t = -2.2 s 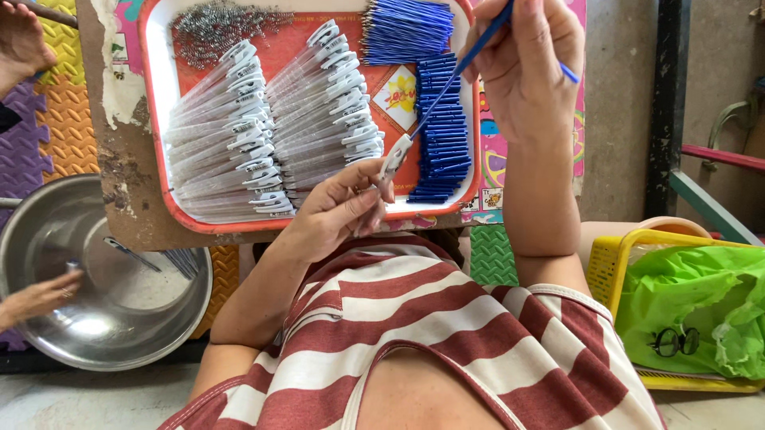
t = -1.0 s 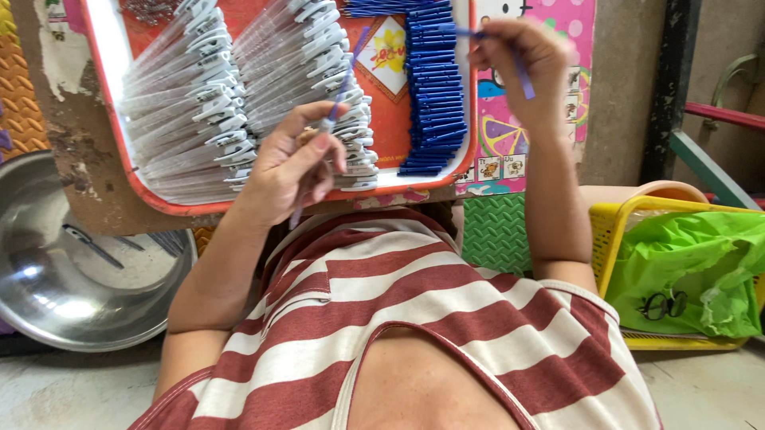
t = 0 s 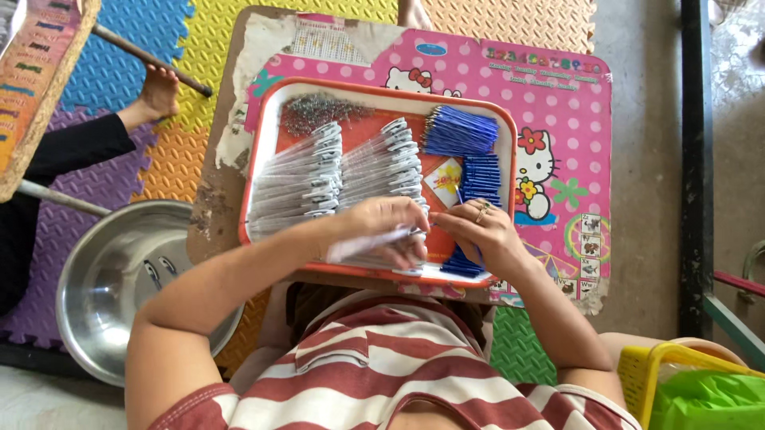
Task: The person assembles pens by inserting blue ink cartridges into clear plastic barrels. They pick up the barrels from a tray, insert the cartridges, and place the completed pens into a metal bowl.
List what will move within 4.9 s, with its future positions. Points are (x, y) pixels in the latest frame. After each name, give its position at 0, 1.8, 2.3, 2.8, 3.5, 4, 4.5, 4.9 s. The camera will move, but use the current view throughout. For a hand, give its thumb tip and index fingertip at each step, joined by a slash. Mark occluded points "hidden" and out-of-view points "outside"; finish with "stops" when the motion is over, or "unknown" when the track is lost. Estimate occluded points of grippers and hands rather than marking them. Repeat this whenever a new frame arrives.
clear pen barrel with white clip: (371, 242) hidden (348, 136) hidden hidden hidden hidden hidden
thin blue ink cartridge: (461, 201) hidden (455, 157) (452, 205) (451, 235) (503, 248) (532, 233) (490, 249)
clear pen with white clip and blue ink: hidden hidden hidden hidden hidden hidden (178, 215) (378, 232)
right hand: (451, 223)/(433, 221) (476, 129)/(474, 125) (424, 140)/(420, 133) (417, 198)/(416, 197) (421, 215)/(420, 207) (478, 217)/(466, 217) (511, 236)/(522, 230) (458, 268)/(475, 257)

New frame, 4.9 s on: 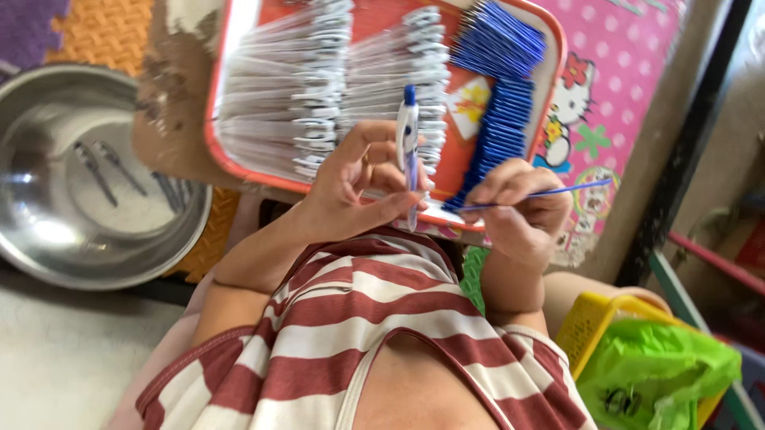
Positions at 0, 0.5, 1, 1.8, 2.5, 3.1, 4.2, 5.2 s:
thin blue ink cartridge: (534, 195) (548, 189) (544, 179) (547, 172) (587, 185) (567, 173) (557, 144) (489, 176)
clear pen with white clip and blue ink: (410, 158) (444, 181) (466, 185) (469, 184) (458, 176) (461, 202) (414, 176) (429, 139)
blue pen plunger: (409, 96) (455, 134) (490, 136) (495, 128) (492, 119) (514, 144) hidden hidden
left hand: (414, 202)/(409, 134) (443, 222)/(442, 165) (458, 225)/(460, 163) (463, 225)/(461, 169) (454, 205)/(463, 162) (448, 225)/(474, 192) (412, 197)/(429, 150) (426, 159)/(437, 126)
right hand: (492, 211)/(513, 201) (491, 195)/(525, 186) (488, 190)/(513, 183) (491, 177)/(519, 174) (577, 159)/(558, 133) (548, 116)/(507, 129) (537, 120)/(535, 115) (461, 158)/(457, 149)

